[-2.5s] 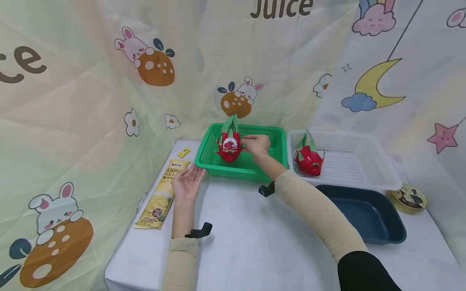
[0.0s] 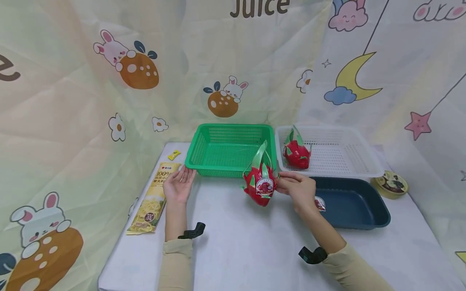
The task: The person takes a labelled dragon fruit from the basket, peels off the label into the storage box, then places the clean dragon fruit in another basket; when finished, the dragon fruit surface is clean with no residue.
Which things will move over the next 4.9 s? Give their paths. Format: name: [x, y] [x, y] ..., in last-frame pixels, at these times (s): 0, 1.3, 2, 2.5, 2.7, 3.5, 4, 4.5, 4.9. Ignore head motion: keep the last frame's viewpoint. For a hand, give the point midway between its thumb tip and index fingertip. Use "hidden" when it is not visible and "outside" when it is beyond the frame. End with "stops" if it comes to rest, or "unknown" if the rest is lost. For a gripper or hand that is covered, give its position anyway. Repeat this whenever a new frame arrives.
red dragon fruit: [261, 184] [264, 216] [263, 216] [262, 218] stops
round red and white fruit label: [265, 188] [270, 221] [267, 218] [262, 217] stops
left hand: [181, 169] [181, 169] [181, 168] [184, 169] [190, 173] [245, 180] [254, 186] [252, 191] [251, 191]
right hand: [281, 175] [285, 208] [283, 209] [280, 209] [280, 206] [277, 203] [274, 206] stops

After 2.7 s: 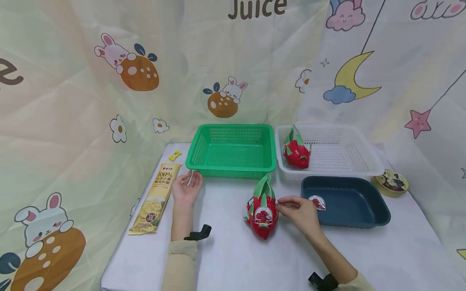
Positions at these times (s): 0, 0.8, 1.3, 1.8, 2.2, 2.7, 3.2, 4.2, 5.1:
round red and white fruit label: [264, 217] [264, 217] [264, 217] [264, 217] [261, 217] [260, 214] [261, 213] [267, 195] [283, 188]
left hand: [190, 173] [245, 179] [254, 185] [252, 190] [251, 191] [249, 189] [248, 188] [246, 186] [245, 185]
right hand: [280, 205] [277, 202] [273, 205] [271, 208] [271, 205] [267, 204] [268, 203] [276, 187] [293, 178]

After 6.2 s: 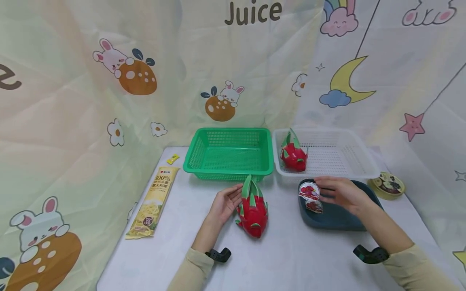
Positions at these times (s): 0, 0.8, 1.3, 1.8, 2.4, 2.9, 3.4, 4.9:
round red and white fruit label: [309, 192] [325, 196] [331, 199] [332, 204] [331, 208] stops
right hand: [317, 181] [331, 185] [336, 188] [334, 193] [338, 195] [338, 195] [337, 195] [296, 188]

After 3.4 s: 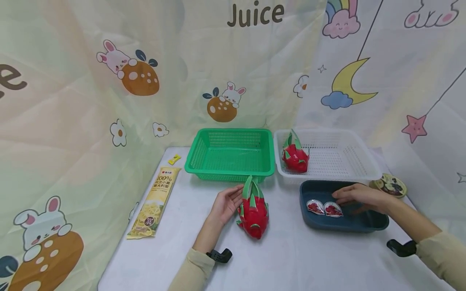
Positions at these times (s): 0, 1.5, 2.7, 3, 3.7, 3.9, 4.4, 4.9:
red dragon fruit: [253, 216] [254, 214] [254, 215] [254, 215] [257, 217] [258, 218] [267, 222] [283, 209]
left hand: [241, 187] [241, 187] [241, 187] [241, 188] [241, 186] [242, 186] [245, 185] [250, 181]
right hand: [339, 197] [297, 189] [271, 206] [272, 205] [275, 205] [277, 206] [286, 209] [305, 197]

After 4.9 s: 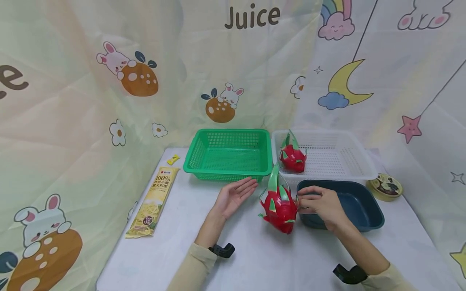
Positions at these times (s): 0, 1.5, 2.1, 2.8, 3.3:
red dragon fruit: [280, 208] [322, 151] [326, 151] [323, 159] [318, 160]
left hand: [247, 181] [275, 179] stops
right hand: [301, 196] [345, 141] [349, 142] [343, 148] [337, 152]

